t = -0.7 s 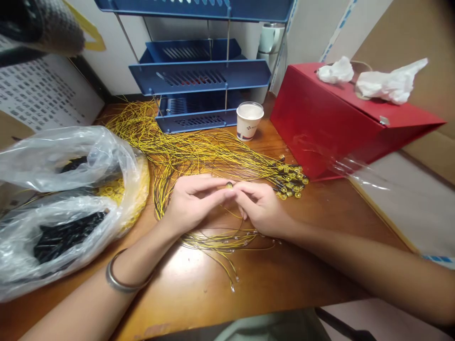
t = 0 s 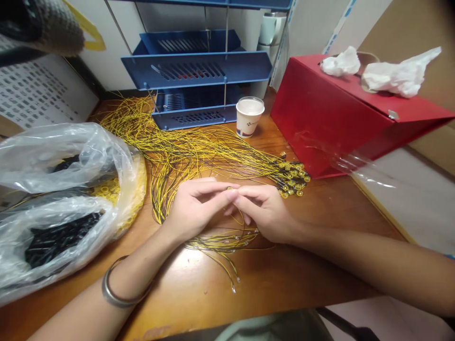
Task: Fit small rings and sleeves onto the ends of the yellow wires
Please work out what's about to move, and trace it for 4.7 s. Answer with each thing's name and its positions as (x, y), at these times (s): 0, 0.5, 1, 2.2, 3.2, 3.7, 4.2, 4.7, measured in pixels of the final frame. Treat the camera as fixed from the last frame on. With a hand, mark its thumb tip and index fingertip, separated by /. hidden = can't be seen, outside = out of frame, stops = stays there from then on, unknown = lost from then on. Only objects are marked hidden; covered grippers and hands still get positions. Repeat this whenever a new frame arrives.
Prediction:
left hand: (238, 193)/(241, 189) (232, 191)/(238, 182) (234, 193)/(242, 186) (233, 196)/(238, 186) (228, 196)/(218, 211) stops
right hand: (230, 197)/(234, 219) (232, 193)/(226, 203) (238, 188)/(237, 206) (241, 187)/(234, 199) (234, 194)/(227, 192) (232, 197)/(225, 197) (231, 192)/(226, 199) (232, 193)/(225, 194)

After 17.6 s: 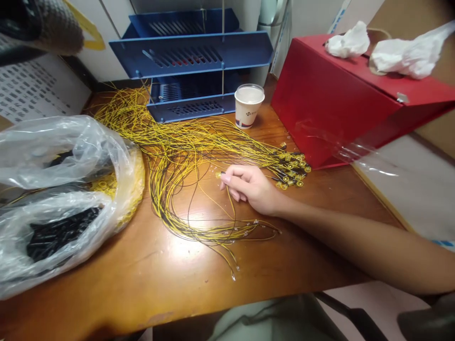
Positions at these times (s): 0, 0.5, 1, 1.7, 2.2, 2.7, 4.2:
yellow and black wire with black sleeve: (232, 205) (233, 204) (233, 202) (233, 200) (235, 204) (233, 208) (237, 214)
right hand: (221, 177)/(226, 192) (220, 176)/(225, 190) (222, 171)/(224, 185) (219, 174)/(224, 185) (220, 178)/(228, 193) (219, 183)/(233, 197) (219, 190)/(239, 202)

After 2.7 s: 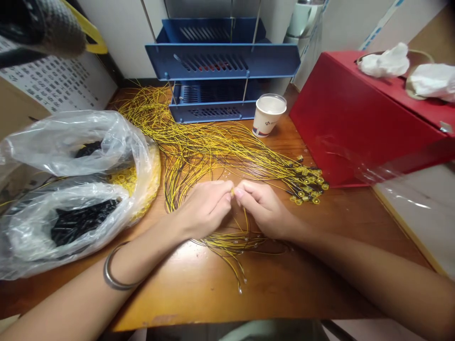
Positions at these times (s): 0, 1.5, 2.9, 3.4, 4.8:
yellow and black wire with black sleeve: (246, 218) (250, 225) (256, 226) (255, 225) (258, 222)
small yellow ring: (233, 191) hidden hidden (234, 207) (234, 207)
left hand: (234, 194)/(224, 206) (230, 200)/(223, 211) (234, 210)/(222, 216) stops
right hand: (235, 191)/(247, 207) (234, 198)/(252, 213) (233, 204)/(256, 221) (233, 202)/(255, 222) (233, 200)/(256, 222)

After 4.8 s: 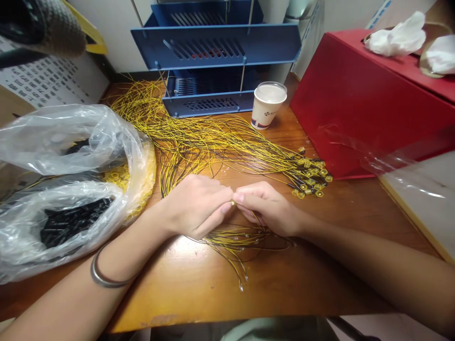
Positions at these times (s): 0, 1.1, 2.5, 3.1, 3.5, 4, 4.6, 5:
yellow and black wire with black sleeve: (257, 218) (259, 218) (260, 216) (261, 215) (263, 210) stops
small yellow ring: (232, 203) (233, 200) (234, 200) (234, 200) (234, 195) stops
left hand: (230, 206)/(219, 214) (230, 204)/(219, 213) (231, 206)/(219, 213) (231, 204)/(220, 211) (231, 200)/(217, 207) (233, 196)/(217, 205) stops
right hand: (231, 195)/(256, 217) (232, 194)/(255, 215) (232, 195)/(257, 213) (233, 194)/(259, 214) (233, 188)/(259, 209) (232, 186)/(261, 206) (235, 189)/(261, 203) (235, 188)/(261, 203)

